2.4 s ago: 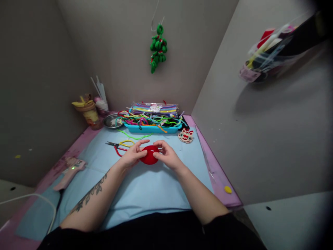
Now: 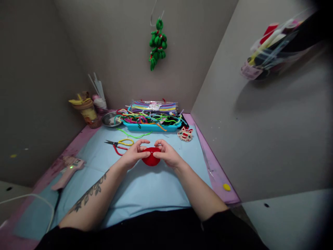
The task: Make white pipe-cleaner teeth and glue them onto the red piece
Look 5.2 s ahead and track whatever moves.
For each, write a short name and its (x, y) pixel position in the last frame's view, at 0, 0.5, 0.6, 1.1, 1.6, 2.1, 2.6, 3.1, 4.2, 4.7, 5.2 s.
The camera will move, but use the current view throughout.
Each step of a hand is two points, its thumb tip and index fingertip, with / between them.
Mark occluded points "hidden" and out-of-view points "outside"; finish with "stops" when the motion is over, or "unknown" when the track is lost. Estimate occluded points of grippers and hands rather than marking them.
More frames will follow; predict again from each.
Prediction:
right hand: (153, 154)/(156, 146) (155, 153)/(156, 145) (155, 154)/(156, 145) (156, 156)/(155, 146) (156, 158)/(155, 146) (156, 153)/(157, 145) (156, 155)/(154, 155) (157, 156)/(152, 151) (158, 158)/(154, 151) (158, 160)/(154, 150) (156, 156)/(154, 144)

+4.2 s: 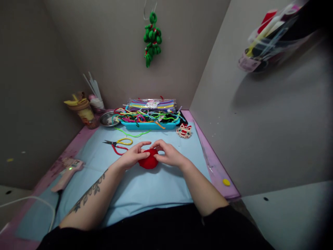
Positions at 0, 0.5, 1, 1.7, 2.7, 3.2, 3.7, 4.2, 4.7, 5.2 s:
red pipe-cleaner dome: (148, 159) (148, 159) (150, 155) (149, 157) (149, 158) (149, 160) (150, 144) (151, 143) (151, 143) (145, 136)
left hand: (150, 154)/(151, 143) (150, 154)/(151, 143) (146, 152)/(149, 138) (147, 157)/(151, 141) (147, 150)/(152, 139) (148, 148)/(150, 139) (142, 141)/(150, 139) (144, 145)/(149, 136) (147, 148)/(149, 136) (143, 144)/(142, 133)
right hand: (156, 156)/(152, 149) (156, 158)/(152, 149) (154, 154)/(152, 142) (151, 157)/(152, 146) (153, 153)/(152, 144) (152, 150)/(150, 144) (156, 142)/(154, 137) (157, 140)/(156, 136) (159, 140)/(157, 135) (156, 142)/(154, 138)

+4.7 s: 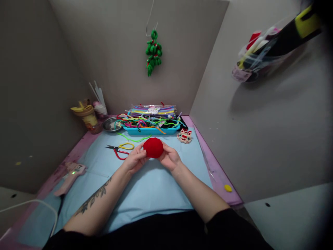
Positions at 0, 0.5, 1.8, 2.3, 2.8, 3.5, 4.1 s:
red pipe-cleaner dome: (153, 148) (147, 141) (151, 143) (152, 143) (152, 145) (152, 146) (152, 149)
left hand: (149, 152)/(151, 141) (145, 149)/(144, 138) (146, 148)/(146, 144) (151, 151)/(150, 147) (144, 147)/(145, 144) stops
right hand: (160, 145)/(159, 140) (157, 147)/(156, 143) (160, 142)/(155, 144) (154, 147)/(153, 147) (161, 142)/(154, 144) (159, 146)/(157, 143) (158, 146)/(156, 143)

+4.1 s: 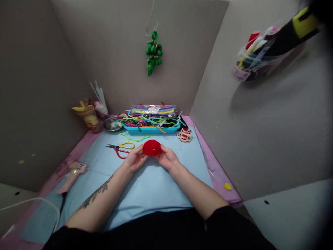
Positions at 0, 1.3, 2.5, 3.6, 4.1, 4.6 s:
left hand: (144, 145)/(147, 143) (147, 149)/(147, 139) (155, 161)/(152, 143) (138, 142)/(138, 138) (146, 150)/(146, 140) (146, 155)/(149, 142)
right hand: (159, 145)/(157, 142) (157, 144)/(155, 144) (154, 149)/(152, 149) (158, 147)/(160, 142) (156, 146)/(155, 140) (158, 145)/(157, 142)

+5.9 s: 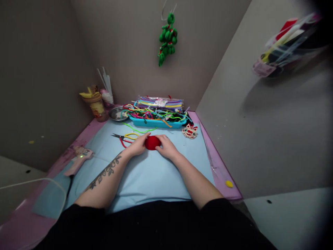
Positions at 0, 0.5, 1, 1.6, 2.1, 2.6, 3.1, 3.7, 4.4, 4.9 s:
clear bag of colorful pipe cleaners: (160, 103) (160, 103) (160, 103) (160, 103) (160, 103) (160, 103) (160, 103) (160, 103) (156, 99) (156, 91)
left hand: (144, 146)/(150, 134) (141, 147)/(149, 136) (141, 145)/(148, 134) (149, 148)/(151, 135) (151, 148)/(153, 136) (152, 148)/(149, 133) (151, 141)/(149, 129) (158, 144)/(158, 138) (159, 152)/(160, 137) (155, 144)/(156, 134)
right hand: (158, 147)/(155, 135) (159, 144)/(156, 135) (163, 143)/(157, 133) (159, 146)/(156, 136) (156, 146)/(152, 136) (155, 148)/(153, 135) (155, 141)/(155, 131) (163, 137)/(162, 134) (164, 109)/(162, 105) (168, 94)/(166, 94)

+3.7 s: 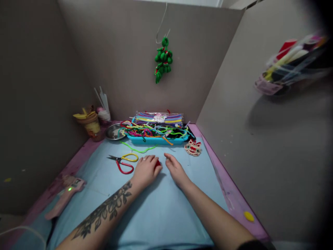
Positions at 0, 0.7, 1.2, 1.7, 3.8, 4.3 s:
red pipe-cleaner dome: (157, 163) (155, 166) (154, 163) (153, 163) (150, 162) (150, 162)
clear bag of colorful pipe cleaners: (159, 118) (156, 115) (156, 106) (157, 112) (161, 112) (161, 112)
white pipe cleaner: hidden hidden hidden hidden (125, 108) (122, 150)
left hand: (160, 166)/(160, 159) (162, 177)/(162, 157) (157, 166)/(158, 154) (155, 162)/(156, 153) (146, 152)/(152, 151) (121, 137)/(131, 133)
right hand: (166, 158)/(164, 153) (165, 126)/(162, 121) (167, 109)/(166, 108) (164, 113)/(166, 113) (131, 112)/(125, 109) (133, 172)/(126, 179)

